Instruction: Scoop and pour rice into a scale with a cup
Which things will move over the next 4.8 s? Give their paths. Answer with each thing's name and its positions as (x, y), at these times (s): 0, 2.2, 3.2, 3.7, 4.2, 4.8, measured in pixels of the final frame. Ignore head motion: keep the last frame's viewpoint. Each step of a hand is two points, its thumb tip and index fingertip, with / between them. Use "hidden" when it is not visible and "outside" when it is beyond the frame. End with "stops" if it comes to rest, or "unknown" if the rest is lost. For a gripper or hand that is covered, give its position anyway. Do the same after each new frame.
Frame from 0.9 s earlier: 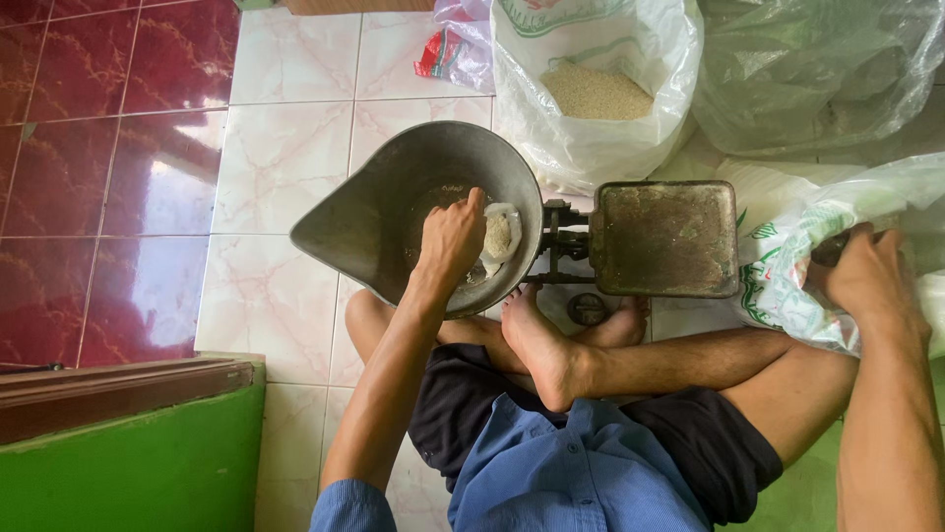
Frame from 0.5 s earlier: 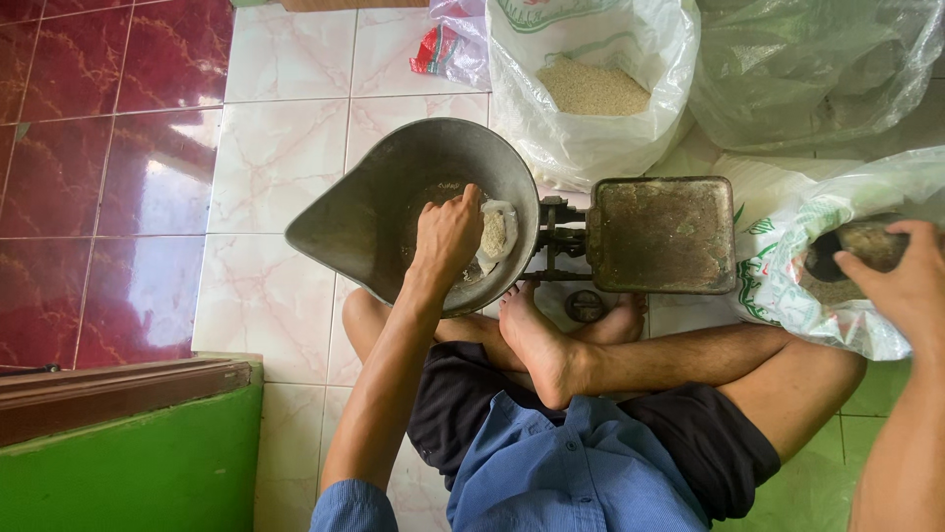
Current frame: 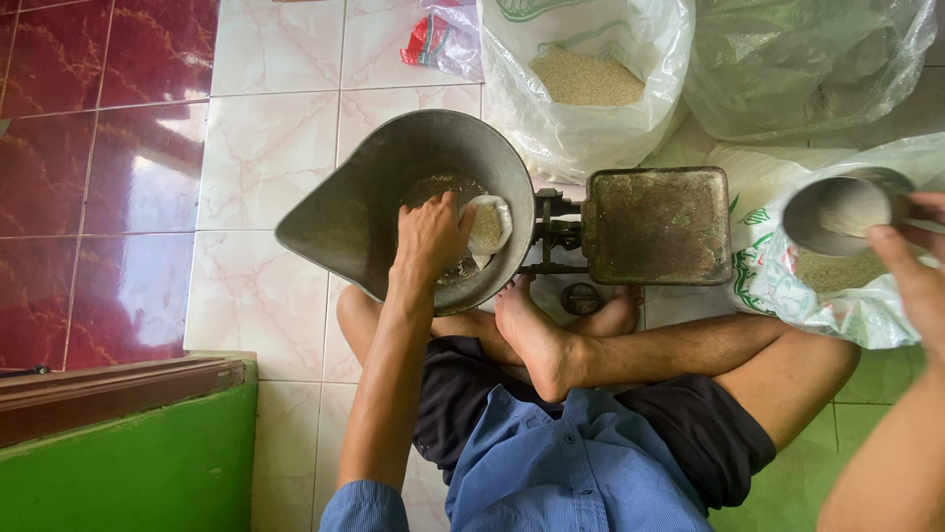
metal tin cup: (848, 213) (849, 246) (869, 212) (616, 168) (487, 183) (550, 175)
left hand: (474, 208)/(453, 214) (465, 205)/(460, 221) (472, 205)/(466, 213) (473, 200)/(463, 213) (430, 165)/(428, 186) (435, 171)/(437, 198)
right hand: (869, 227)/(908, 197) (836, 256)/(883, 227) (907, 204)/(922, 200) (612, 203)/(662, 152) (486, 230)/(494, 178) (546, 230)/(589, 175)

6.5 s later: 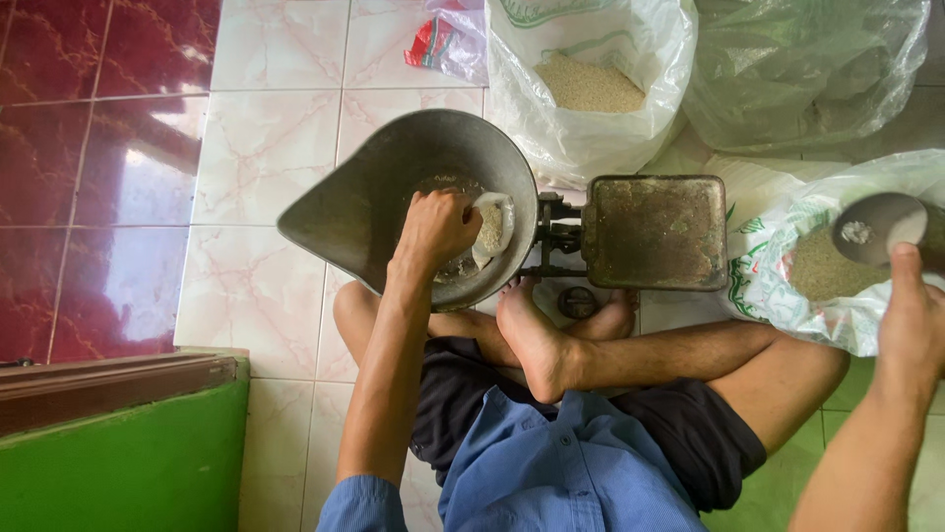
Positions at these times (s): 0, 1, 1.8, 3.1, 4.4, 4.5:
metal tin cup: (890, 232) (491, 186) (901, 235) (870, 224) (518, 188) (618, 185)
left hand: (470, 209)/(458, 225) (431, 198)/(433, 192) (480, 206)/(458, 228) (471, 200)/(452, 225) (440, 174)/(437, 187) (446, 174)/(441, 194)
right hand: (901, 247)/(881, 268) (493, 232)/(500, 178) (905, 253)/(908, 291) (909, 243)/(902, 229) (519, 238)/(538, 197) (601, 243)/(649, 203)

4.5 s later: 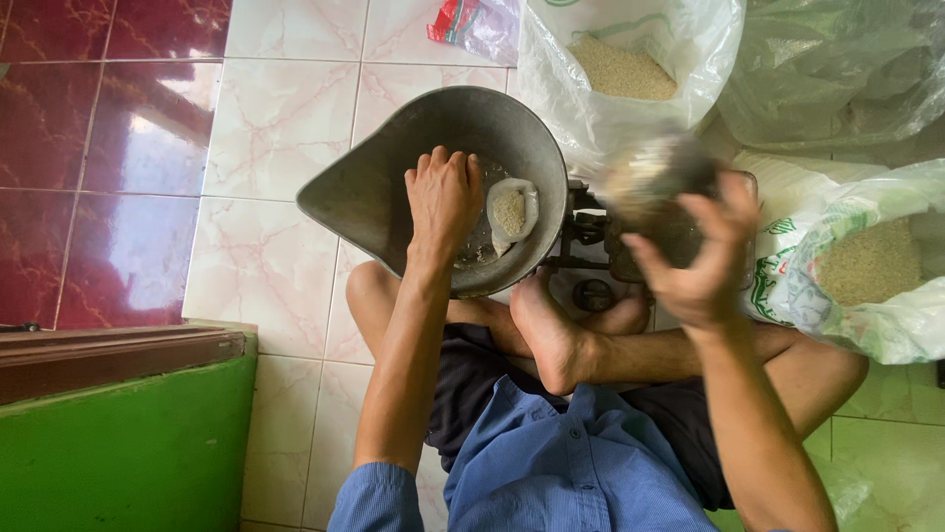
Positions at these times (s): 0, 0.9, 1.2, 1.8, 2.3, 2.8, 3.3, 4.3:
metal tin cup: (657, 180) (851, 253) (909, 260) (928, 258) (942, 257) (816, 220) (603, 159) (922, 249)
left hand: (472, 160)/(464, 181) (474, 162)/(465, 182) (472, 160)/(464, 183) (472, 161)/(464, 183) (472, 160)/(464, 183) (472, 160)/(467, 184) (474, 164)/(467, 186) (497, 199)/(473, 214)
right hand: (634, 239)/(689, 201) (814, 267)/(867, 245) (891, 271)/outside unknown

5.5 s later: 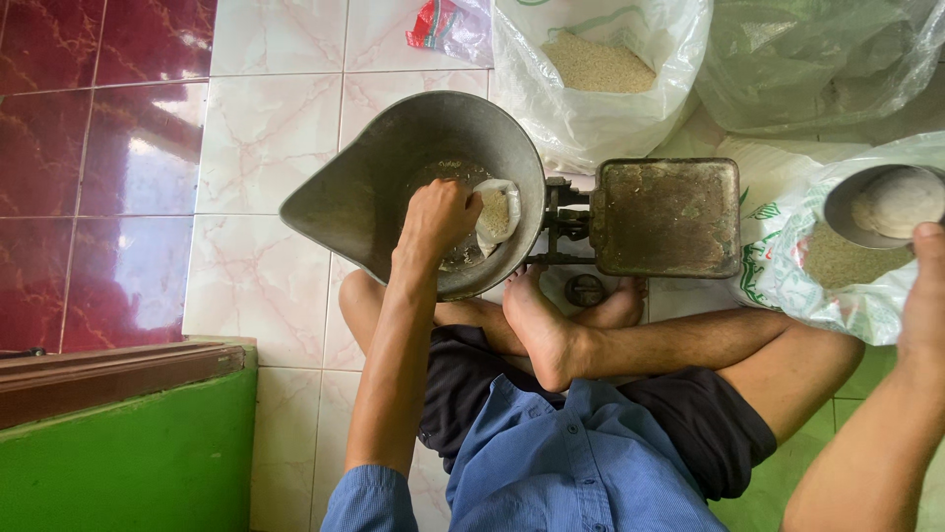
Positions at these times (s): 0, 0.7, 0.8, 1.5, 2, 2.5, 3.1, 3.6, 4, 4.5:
metal tin cup: (887, 207) (532, 163) (510, 172) (673, 146) (859, 235) (853, 235) (905, 227) (903, 216) (614, 166) (501, 178)
small clear plastic bag of rice: (496, 213) (488, 217) (488, 217) (488, 217) (498, 215) (498, 214) (498, 213) (498, 215) (496, 215) (487, 235)
left hand: (477, 199)/(462, 214) (440, 151)/(439, 184) (440, 149)/(439, 182) (475, 172)/(462, 191) (480, 221)/(491, 197) (481, 223)/(495, 207) (486, 218)/(490, 199) (484, 200)/(480, 198) (481, 195)/(469, 203) (441, 164)/(442, 183)
right hand: (929, 216)/(936, 216) (527, 215)/(567, 158) (509, 218)/(533, 166) (642, 213)/(717, 173) (844, 247)/(893, 225) (825, 253)/(872, 222) (886, 259)/(934, 230) (912, 234)/(913, 237) (607, 212)/(667, 156) (507, 224)/(503, 172)

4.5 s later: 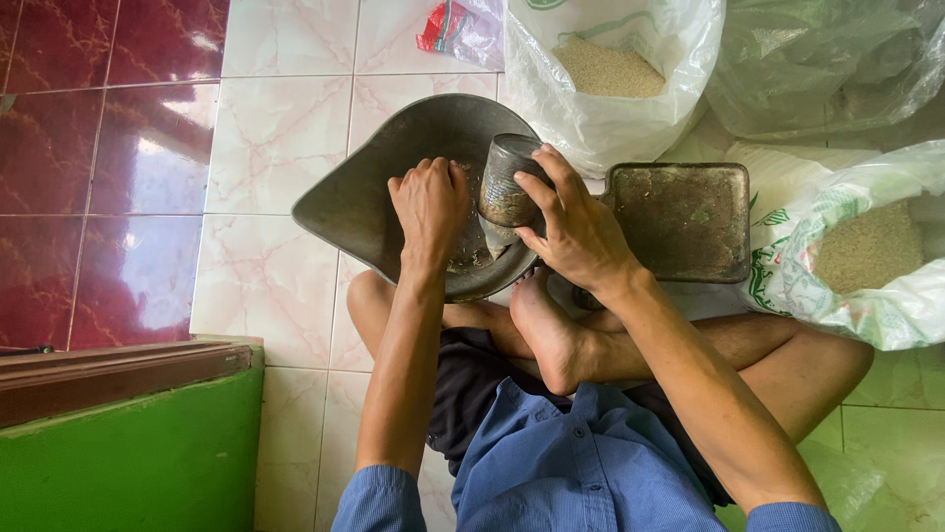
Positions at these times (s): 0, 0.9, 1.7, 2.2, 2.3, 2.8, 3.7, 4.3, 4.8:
metal tin cup: (512, 180) (940, 250) (869, 245) (900, 218) (860, 206) (601, 155) (551, 161) (875, 253) (853, 255)
small clear plastic bag of rice: (498, 236) (514, 215) (506, 217) stops
left hand: (451, 165)/(452, 185) (509, 245)/(511, 242) (485, 206)/(500, 205) (493, 201)/(497, 191) (495, 195)/(481, 184) (486, 193)/(473, 203) (485, 199)/(478, 204) (480, 195)/(470, 208) (481, 197)/(470, 207)
right hand: (517, 226)/(515, 174) (884, 266)/outside (852, 256)/(894, 225) (922, 231)/(897, 251) (876, 225)/(900, 218) (596, 203)/(649, 143) (546, 214)/(582, 163) (853, 271)/(929, 243) (825, 267)/(878, 237)

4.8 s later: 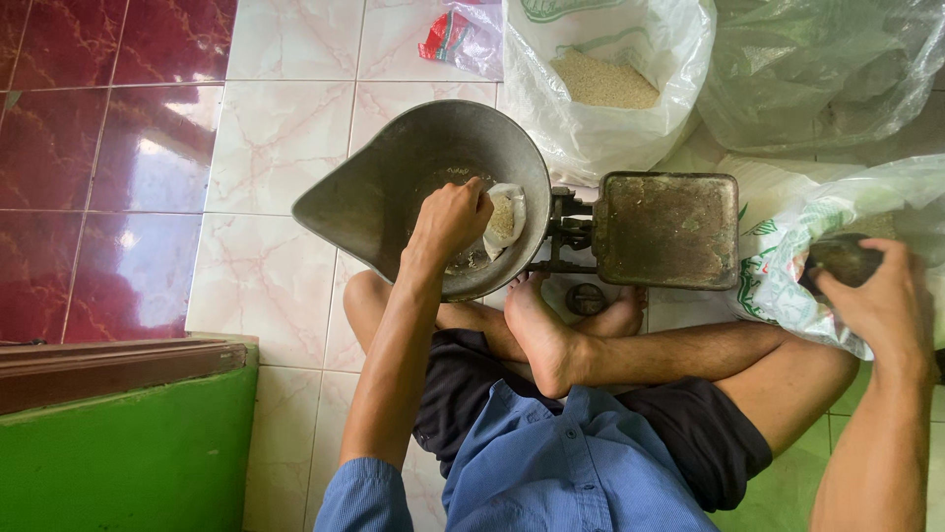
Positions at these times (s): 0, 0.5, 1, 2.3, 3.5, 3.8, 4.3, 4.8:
metal tin cup: (842, 262) (893, 238) (627, 171) (886, 208) (885, 224) (710, 195) (527, 167) (519, 181)
left hand: (480, 198)/(469, 208) (479, 198)/(471, 208) (480, 203)/(473, 205) (480, 198)/(471, 209) (478, 202)/(468, 211) (475, 201)/(466, 210) (460, 179)/(457, 189) (450, 170)/(448, 181)
right hand: (815, 273)/(865, 244) (929, 258)/(913, 256) (625, 212)/(678, 167) (863, 243)/(923, 245) (893, 237)/(881, 266) (724, 224)/(764, 188) (521, 215)/(549, 161) (522, 227)/(533, 182)

